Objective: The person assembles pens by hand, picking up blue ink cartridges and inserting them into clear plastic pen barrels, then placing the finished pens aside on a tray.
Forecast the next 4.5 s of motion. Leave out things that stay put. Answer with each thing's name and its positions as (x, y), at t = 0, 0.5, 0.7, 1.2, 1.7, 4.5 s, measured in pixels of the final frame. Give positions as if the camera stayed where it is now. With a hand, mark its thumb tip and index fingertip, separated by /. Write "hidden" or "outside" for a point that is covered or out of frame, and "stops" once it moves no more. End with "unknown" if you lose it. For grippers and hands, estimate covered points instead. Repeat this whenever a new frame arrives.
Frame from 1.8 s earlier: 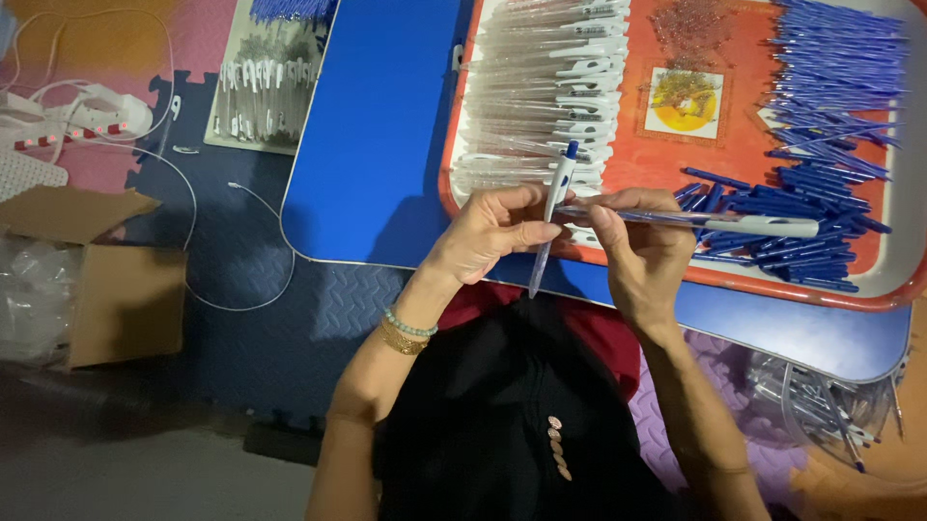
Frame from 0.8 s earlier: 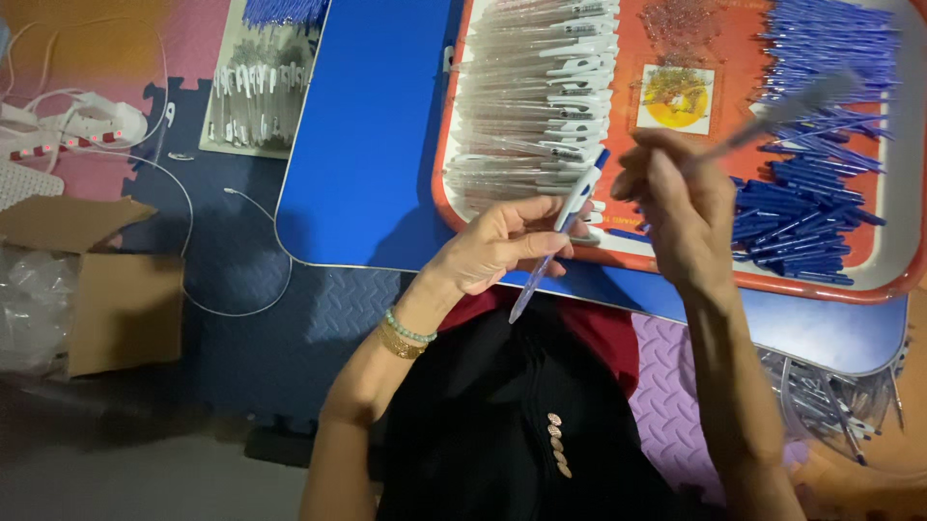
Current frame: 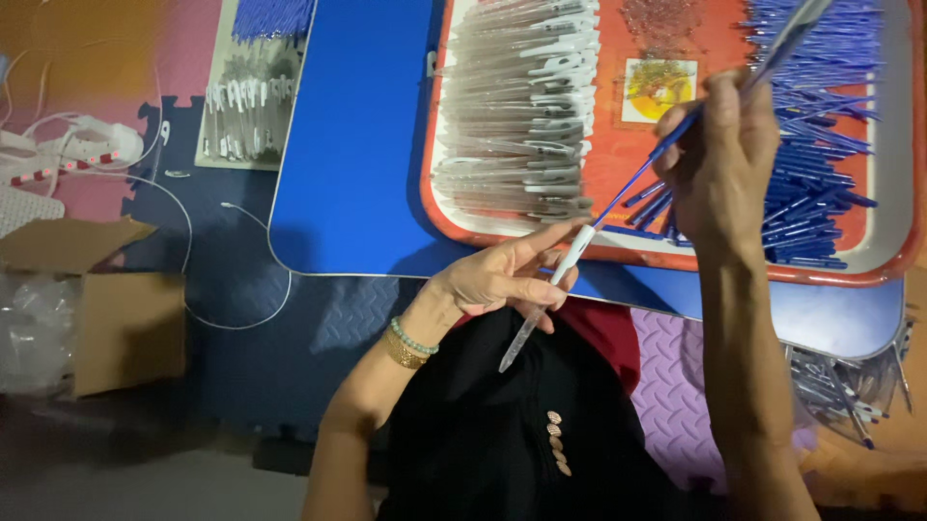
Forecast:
clear pen with white clip and blue button: (775, 55) (801, 77) (702, 148) (765, 106) outside (909, 296)
clear pen barrel with white clip: (546, 298) (549, 311) (548, 309) (542, 299) (541, 210) hidden
dark blue pen plunger: (678, 132) (707, 170) hidden hidden hidden hidden
thin blue ink refill: (611, 207) (632, 211) (633, 207) (658, 192) hidden hidden
left hand: (559, 298)/(589, 217) (563, 313)/(600, 237) (564, 310)/(600, 235) (557, 300)/(596, 231) (571, 211)/(610, 142) outside
right hand: (720, 79)/(710, 90) (745, 122)/(732, 128) (702, 185)/(686, 177) (704, 146)/(688, 162) (874, 74)/(850, 97) (880, 298)/(921, 295)

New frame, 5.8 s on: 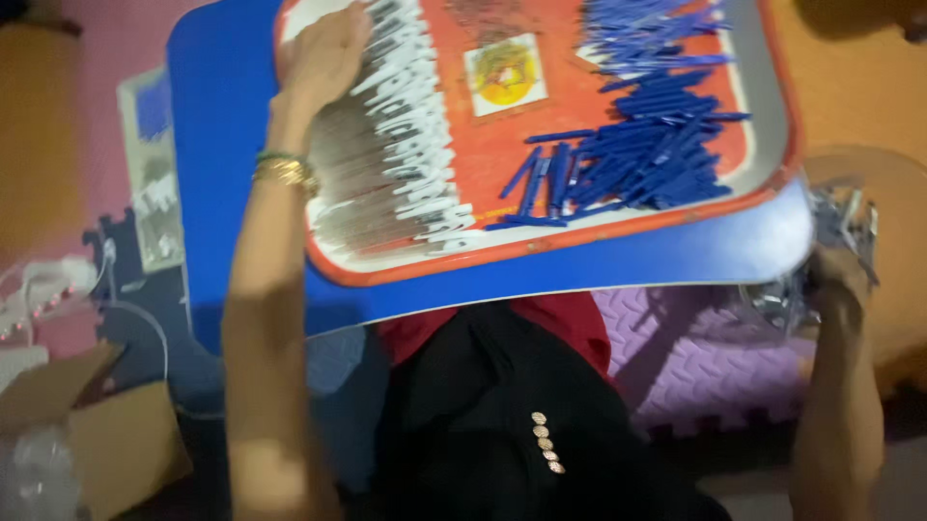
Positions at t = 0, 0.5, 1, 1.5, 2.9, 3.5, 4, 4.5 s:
clear pen with white clip and blue button: hidden hidden hidden hidden (423, 201) (555, 177) (532, 220) (537, 225)
bunch of clear and white pens: (840, 232) (850, 233) (712, 139) (241, 219) stops
clear pen barrel with white clip: hidden hidden hidden hidden (389, 269) (420, 260) (416, 260) (432, 257)
left hand: (361, 15)/(361, 11) (353, 10)/outside (220, 47)/(222, 23) (154, 203)/(202, 169) (389, 291)/(398, 269) (416, 256)/(438, 223) (407, 237)/(427, 237) (423, 239)/(443, 229)
right hand: (797, 240)/(801, 251) (818, 238)/(827, 198) (630, 173)/(634, 103) (227, 252)/(249, 193) (412, 239)/(396, 219) (530, 175)/(489, 202) (432, 235)/(456, 222) (434, 236)/(458, 225)

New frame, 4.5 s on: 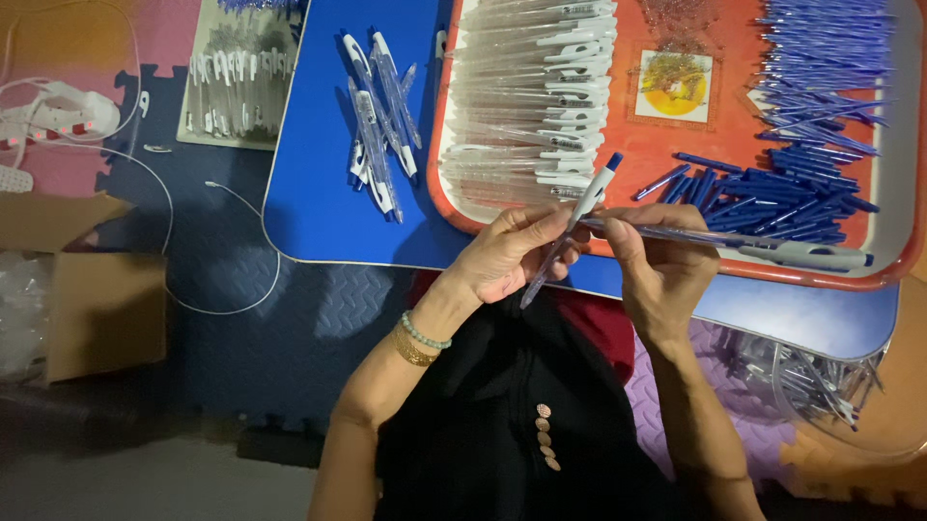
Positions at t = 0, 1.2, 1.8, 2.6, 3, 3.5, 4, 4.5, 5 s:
clear pen with white clip and blue button: (724, 242) (712, 278) (708, 276) (723, 194) (818, 105) (789, 170) (776, 154) (785, 148) (887, 144)
clear pen barrel with white clip: (566, 236) (566, 241) (566, 247) (573, 262) (582, 270) (577, 265) (614, 175) (613, 99) (626, 83)
dark blue pen plunger: (614, 162) (612, 168) (613, 178) (637, 203) (686, 192) hidden hidden hidden hidden
thin blue ink refill: hidden hidden hidden hidden hidden hidden hidden (698, 171) (745, 157)
left hand: (569, 215)/(587, 213) (569, 207)/(592, 214) (570, 220)/(588, 219) (592, 238)/(620, 218) (601, 248)/(633, 217) (605, 236)/(632, 211) (643, 175)/(650, 173) (626, 100)/(634, 121) (652, 106)/(663, 82)
right hand: (603, 216)/(626, 214) (606, 232)/(625, 230) (599, 236)/(617, 236) (648, 206)/(627, 189) (740, 156)/(710, 169) (748, 198)/(744, 198) (726, 175)/(677, 172) (714, 178)/(702, 185) (802, 172)/(783, 175)

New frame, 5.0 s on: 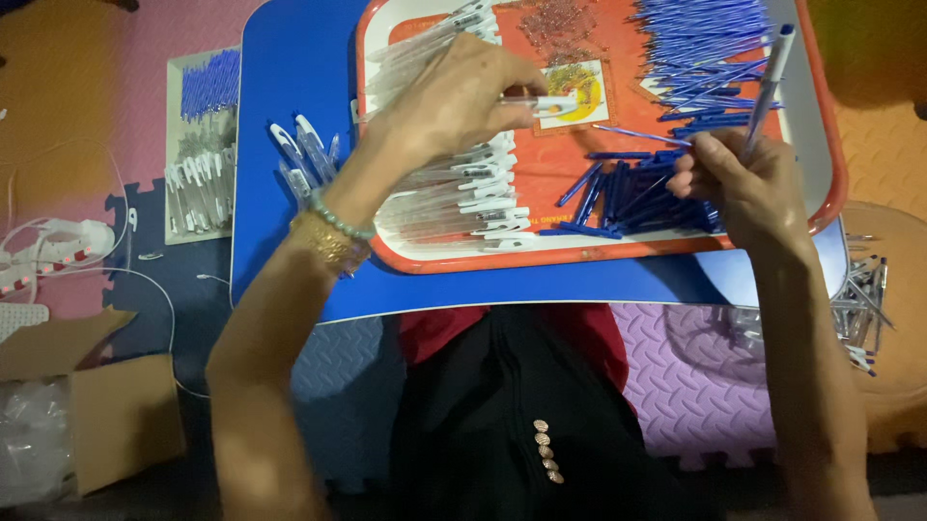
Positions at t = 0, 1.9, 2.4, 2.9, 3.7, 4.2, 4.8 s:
clear pen with white clip and blue button: (766, 95) hidden hidden hidden (548, 199) (633, 220) (611, 243)
clear pen barrel with white clip: hidden (317, 215) (305, 224) (259, 240) (481, 258) (486, 251) (487, 261)
left hand: (535, 118)/(540, 95) (310, 154)/(280, 137) (311, 210)/(287, 182) (252, 227)/(246, 221) (480, 278)/(482, 243) (490, 248)/(506, 241) (501, 264)/(512, 220)

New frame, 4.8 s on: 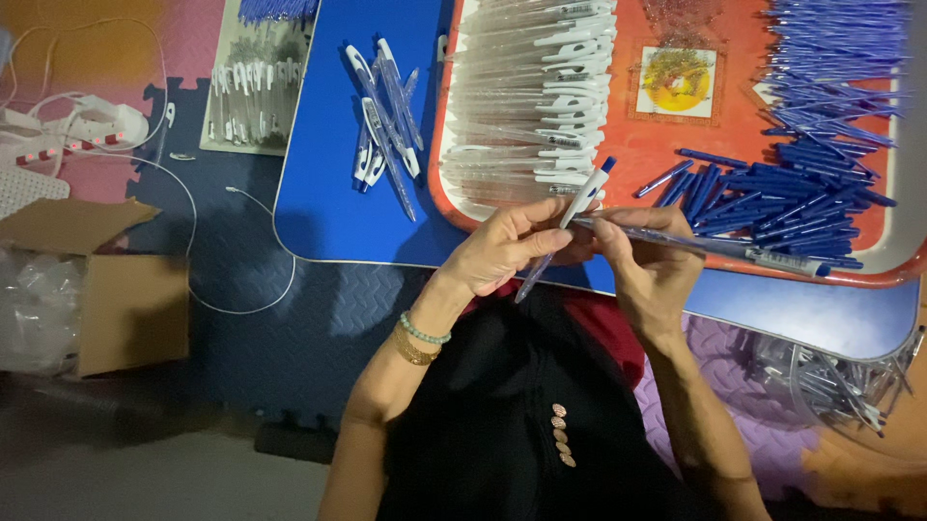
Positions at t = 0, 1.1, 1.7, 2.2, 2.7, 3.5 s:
clear pen with white clip and blue button: (702, 246) (700, 267) (816, 244) (803, 136) (737, 132) (786, 96)
clear pen barrel with white clip: (561, 236) (565, 245) (564, 249) (573, 294) (551, 285) (614, 170)
dark blue pen plunger: (607, 165) (606, 167) (623, 182) (661, 213) hidden hidden
left hand: (578, 242)/(596, 200) (581, 244)/(589, 205) (581, 248)/(597, 210) (588, 305)/(624, 231) (574, 292)/(616, 225) (616, 179)/(668, 145)
right hand: (596, 224)/(615, 216) (590, 226)/(598, 229) (695, 198)/(655, 195) (707, 167)/(681, 188) (724, 177)/(714, 175) (696, 142)/(684, 154)

